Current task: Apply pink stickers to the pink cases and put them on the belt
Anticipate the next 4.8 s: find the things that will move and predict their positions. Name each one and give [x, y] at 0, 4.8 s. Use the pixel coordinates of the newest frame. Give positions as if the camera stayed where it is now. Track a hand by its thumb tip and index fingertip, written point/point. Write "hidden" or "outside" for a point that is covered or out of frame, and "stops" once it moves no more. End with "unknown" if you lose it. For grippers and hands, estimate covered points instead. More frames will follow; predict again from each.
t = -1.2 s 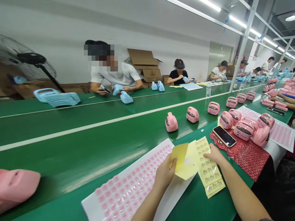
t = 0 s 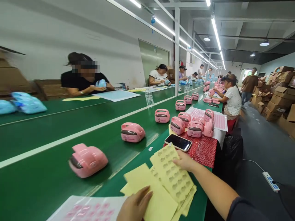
yellow sticker sheets: [172, 173] [166, 196]
left hand: [151, 191]/[154, 190] [160, 212]/[163, 206]
right hand: [172, 162]/[172, 156] [171, 191]/[165, 182]

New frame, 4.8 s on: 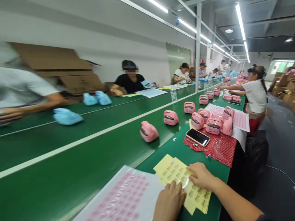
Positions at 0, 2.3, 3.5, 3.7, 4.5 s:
yellow sticker sheets: [184, 182] [184, 190] stops
right hand: [189, 178]/[184, 169] [178, 174]/[182, 162] outside [151, 199]/[146, 190] [180, 159]/[180, 161]

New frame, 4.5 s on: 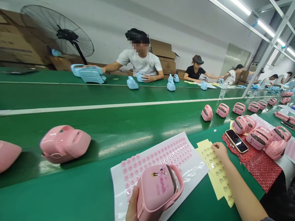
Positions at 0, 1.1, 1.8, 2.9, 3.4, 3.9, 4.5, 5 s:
pink case with handle and cartoon print: [158, 189] [150, 189] [154, 185] [125, 189] [80, 202] [89, 198] [100, 194] [98, 196]
left hand: [147, 184]/[151, 172] [131, 186]/[143, 170] [145, 181]/[143, 168] [115, 184]/[126, 169] [35, 220]/[77, 184] unknown
right hand: [213, 146]/[212, 147] [212, 145]/[213, 147] [155, 180]/[162, 178] [212, 145]/[211, 147] [146, 159]/[141, 154] [144, 158]/[138, 158] [113, 180]/[123, 171] [116, 183]/[120, 177]

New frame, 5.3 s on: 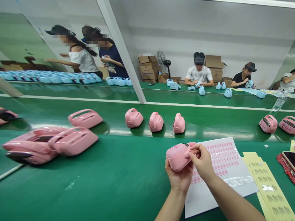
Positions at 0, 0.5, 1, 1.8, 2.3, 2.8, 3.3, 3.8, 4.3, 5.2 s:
pink case with handle and cartoon print: [179, 157] [181, 157] [184, 156] [211, 163] [215, 166] [213, 167] [213, 168] [221, 176] [221, 120] [235, 121]
pink case with handle and cartoon print: [179, 123] [179, 123] [179, 123] [179, 123] [179, 123] [179, 123] [179, 123] [179, 123] [179, 123] [195, 123]
left hand: [170, 158]/[179, 147] [171, 158]/[179, 148] [174, 159]/[181, 149] [205, 177]/[197, 152] [210, 181]/[206, 155] [212, 180]/[206, 154] [211, 179]/[206, 154] [214, 193]/[211, 162] [212, 174]/[213, 168] [199, 157]/[198, 150]
right hand: [189, 153]/[190, 151] [189, 154]/[190, 148] [194, 147]/[195, 144] [206, 148]/[208, 150] [210, 161]/[211, 163] [212, 165]/[207, 160] [211, 166]/[206, 156] [212, 150]/[211, 144] [222, 121]/[222, 122] [189, 123]/[193, 126]

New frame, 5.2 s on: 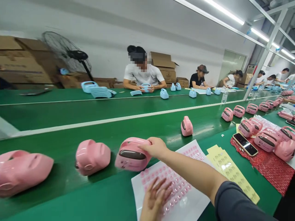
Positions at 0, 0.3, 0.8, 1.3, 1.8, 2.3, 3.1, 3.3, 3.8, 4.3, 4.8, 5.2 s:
pink case with handle and cartoon print: [133, 155] [157, 192] [168, 185] [167, 189] [166, 194] [164, 205] [165, 209] [161, 209] [162, 203] outside outside outside
right hand: [136, 146]/[142, 149] [161, 167]/[161, 176] [220, 152]/[218, 154] [220, 152]/[218, 156] [220, 152]/[219, 154] [208, 155]/[208, 156] [172, 186]/[175, 186] [172, 187]/[169, 193] [203, 153]/[201, 156] [215, 156]/[213, 154] [147, 174]/[142, 173] [141, 186]/[144, 189]

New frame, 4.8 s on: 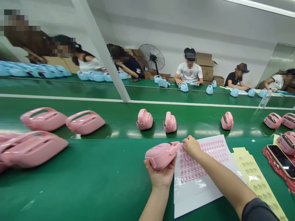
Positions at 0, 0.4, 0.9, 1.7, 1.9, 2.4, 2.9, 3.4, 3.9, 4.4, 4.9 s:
pink case with handle and cartoon print: [161, 155] [167, 158] [173, 158] [173, 159] [173, 160] [173, 160] [170, 159] [168, 155] [195, 163] [198, 166] [198, 167]
left hand: [146, 158]/[158, 148] [152, 160]/[165, 149] [161, 160]/[173, 150] [161, 161]/[172, 151] [161, 162]/[172, 152] [163, 162]/[173, 150] [156, 162]/[167, 149] [163, 161]/[158, 145] [194, 179]/[186, 156] [202, 181]/[197, 157] [204, 181]/[197, 157]
right hand: [182, 145]/[180, 143] [181, 149]/[182, 152] [183, 153]/[184, 158] [184, 155]/[186, 160] [183, 155]/[185, 160] [185, 156]/[184, 162] [185, 150]/[187, 140] [181, 141]/[182, 143] [196, 153]/[198, 155] [199, 156]/[201, 160] [204, 160]/[201, 160]

